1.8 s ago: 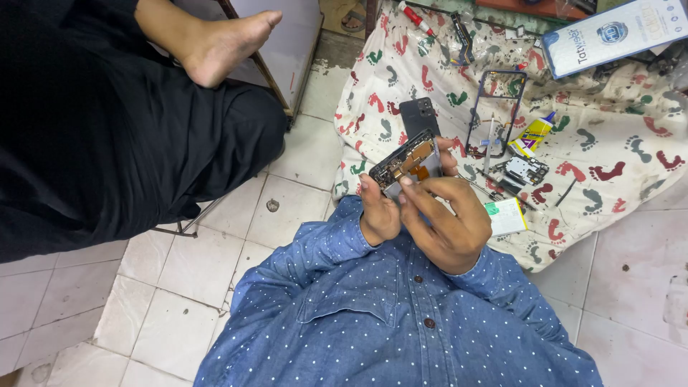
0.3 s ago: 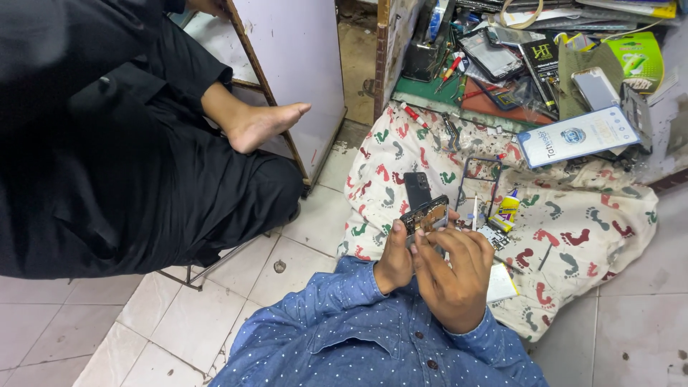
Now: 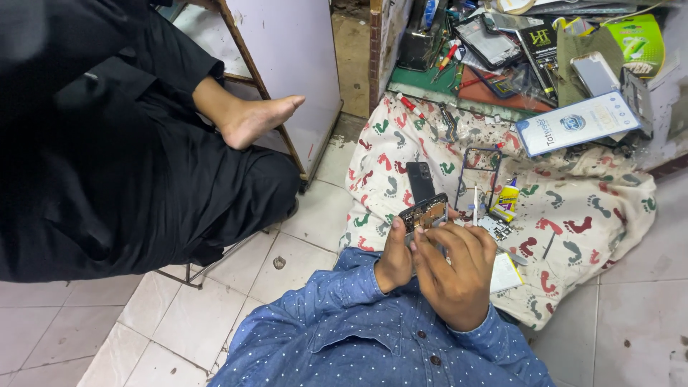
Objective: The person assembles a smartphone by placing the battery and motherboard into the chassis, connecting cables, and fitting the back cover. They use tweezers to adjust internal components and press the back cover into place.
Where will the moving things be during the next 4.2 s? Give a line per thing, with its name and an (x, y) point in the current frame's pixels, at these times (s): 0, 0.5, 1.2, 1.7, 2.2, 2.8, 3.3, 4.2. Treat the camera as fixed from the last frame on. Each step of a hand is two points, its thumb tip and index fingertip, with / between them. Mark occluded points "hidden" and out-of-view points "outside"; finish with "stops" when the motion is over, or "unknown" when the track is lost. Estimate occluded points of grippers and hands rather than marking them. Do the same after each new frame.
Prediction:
smartphone chassis with screen: (426, 216) (412, 227) (392, 219) (401, 228) (404, 233) (408, 235) (409, 239) (369, 227)
left hand: (391, 217)/(446, 212) (373, 196)/(432, 200) (347, 189)/(413, 190) (363, 199)/(422, 205) (367, 206)/(427, 213) (369, 210)/(430, 217) (377, 210)/(434, 224) (337, 193)/(394, 204)
right hand: (418, 251)/(421, 240) (418, 249)/(419, 235) (401, 266)/(398, 250) (405, 257)/(400, 243) (402, 252)/(399, 235) (403, 250)/(398, 231) (406, 252)/(399, 232) (455, 230)/(459, 218)

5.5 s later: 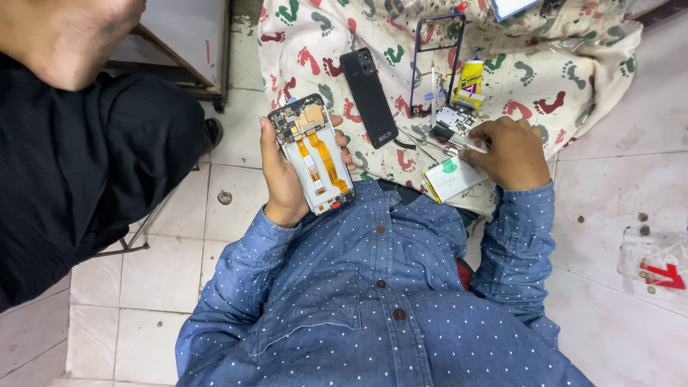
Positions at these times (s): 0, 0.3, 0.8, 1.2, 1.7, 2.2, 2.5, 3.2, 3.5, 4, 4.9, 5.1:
smartphone chassis with screen: (312, 154) (313, 155) (311, 154) (326, 150) (324, 142) (336, 154) (338, 154) (383, 153) (394, 156) (401, 153) (398, 148) (396, 148)
silver phone battery with green sticker: (454, 176) (453, 177) (457, 184) (408, 161) (242, 208) (261, 208) (262, 211) (413, 170) (469, 182) (454, 184) (327, 230) (356, 233)
left hand: (258, 120)/(338, 119) (259, 120)/(338, 119) (256, 121)/(338, 119) (265, 123)/(347, 110) (265, 134)/(344, 105) (272, 140)/(353, 114) (274, 137)/(355, 111) (376, 157)/(370, 148) (387, 160)/(382, 153) (391, 158)/(385, 147) (390, 153)/(384, 143) (390, 153)/(384, 141)
right hand: (465, 157)/(474, 140) (456, 171)/(460, 148) (469, 182)/(483, 163) (482, 158)/(495, 138) (376, 182)/(377, 149) (368, 189)/(376, 160) (365, 191)/(386, 140) (409, 160)/(421, 125) (417, 152)/(426, 124) (418, 149)/(433, 128) (413, 146)/(429, 117) (415, 145)/(428, 116)

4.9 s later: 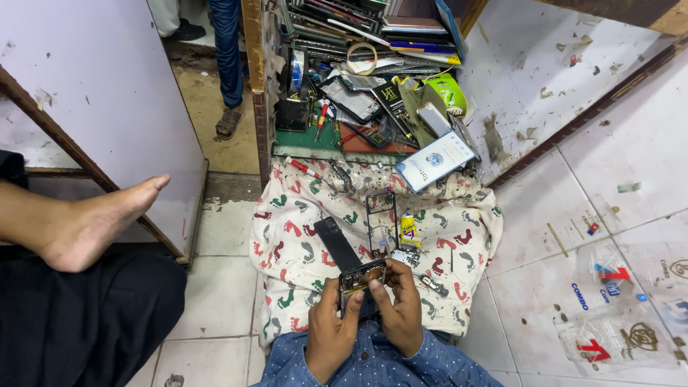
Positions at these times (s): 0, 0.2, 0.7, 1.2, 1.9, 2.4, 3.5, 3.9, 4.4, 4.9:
smartphone chassis with screen: (363, 287) (362, 287) (359, 288) (357, 287) (357, 285) (349, 285) (339, 319) (342, 317) stops
silver phone battery with green sticker: (367, 302) (366, 302) (364, 301) (362, 300) (361, 299) (354, 301) (349, 326) hidden hidden hidden
left hand: (359, 292)/(353, 285) (359, 292)/(353, 284) (357, 291)/(352, 286) (355, 292)/(351, 285) (356, 288)/(349, 285) (347, 284)/(346, 277) (324, 330)/(327, 310) (331, 324)/(325, 305) (329, 320)/(325, 303) (329, 315)/(325, 298)
right hand: (374, 284)/(380, 262) (374, 283)/(378, 261) (372, 282)/(375, 263) (367, 282)/(371, 264) (367, 279)/(373, 260) (360, 279)/(363, 256) (355, 308)/(338, 308) (354, 306)/(338, 313) (353, 303)/(344, 315) (352, 303)/(340, 311)

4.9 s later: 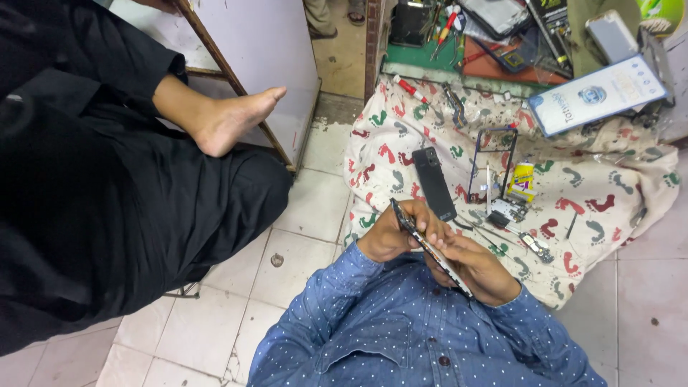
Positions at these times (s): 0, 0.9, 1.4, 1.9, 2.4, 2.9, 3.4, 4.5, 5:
smartphone chassis with screen: (430, 248) (425, 256) (424, 239) stops
left hand: (419, 246)/(418, 229) (411, 259)/(408, 245) (418, 229)/(424, 218) (419, 224)/(428, 218) (410, 218)/(422, 215) (412, 214)/(421, 213) (414, 217)/(426, 214) stops
right hand: (444, 244)/(428, 248) (438, 250)/(423, 248) (447, 245)/(440, 232) (442, 235)/(438, 230) stops

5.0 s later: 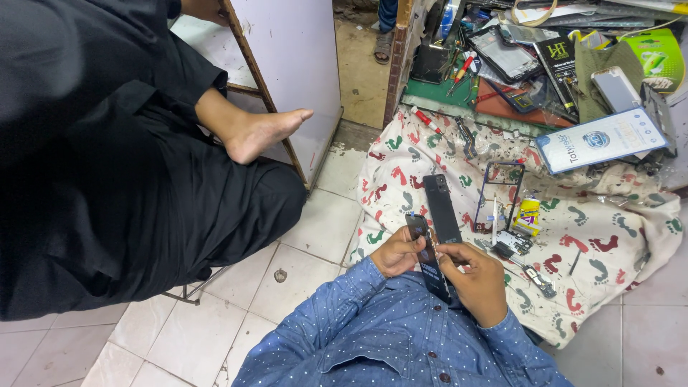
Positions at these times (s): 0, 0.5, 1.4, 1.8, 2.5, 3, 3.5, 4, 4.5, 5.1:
smartphone chassis with screen: (428, 258) (428, 257) (428, 257) (428, 257) (430, 257) (428, 257) (432, 248) (439, 231) (453, 224) (451, 225)
left hand: (422, 238)/(433, 239) (422, 238)/(433, 239) (421, 237)/(433, 238) (422, 237)/(433, 238) (422, 238)/(433, 239) (422, 239)/(432, 237) (427, 229)/(437, 232) (433, 209)/(444, 214) (420, 191)/(457, 202) (419, 189)/(451, 204)
right hand: (441, 257)/(441, 248) (442, 255)/(440, 247) (442, 256)/(441, 247) (442, 255)/(441, 247) (443, 255)/(441, 248) (443, 256)/(441, 248) (446, 252)/(446, 237) (447, 255)/(444, 244) (458, 247)/(452, 237) (457, 249)/(451, 240)

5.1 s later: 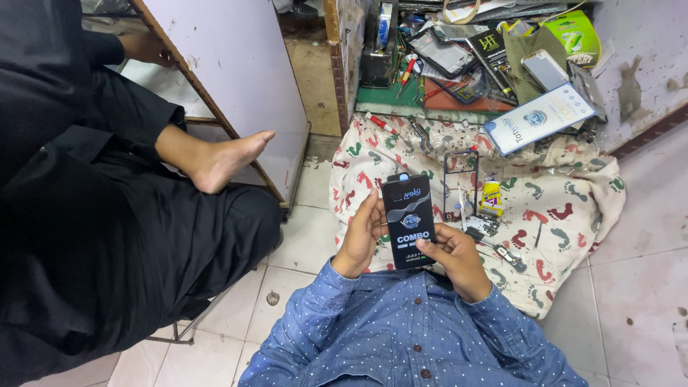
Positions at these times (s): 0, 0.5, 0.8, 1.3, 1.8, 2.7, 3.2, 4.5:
smartphone chassis with screen: (410, 221) (409, 222) (409, 222) (410, 222) (409, 223) (409, 215) (375, 236) (370, 255)
silver phone battery with green sticker: hidden hidden hidden hidden hidden hidden (378, 241) (373, 263)
left hand: (371, 193)/(406, 201) (371, 192)/(403, 203) (371, 192)/(403, 205) (370, 193)/(403, 204) (369, 194)/(403, 204) (379, 210)/(390, 194) (345, 214)/(390, 207) (339, 231)/(389, 228)
right hand: (420, 243)/(413, 236) (420, 245)/(414, 237) (421, 245)/(415, 237) (421, 245)/(415, 235) (420, 245)/(414, 237) (419, 242)/(423, 229) (394, 272)/(393, 245) (436, 231)/(476, 201)

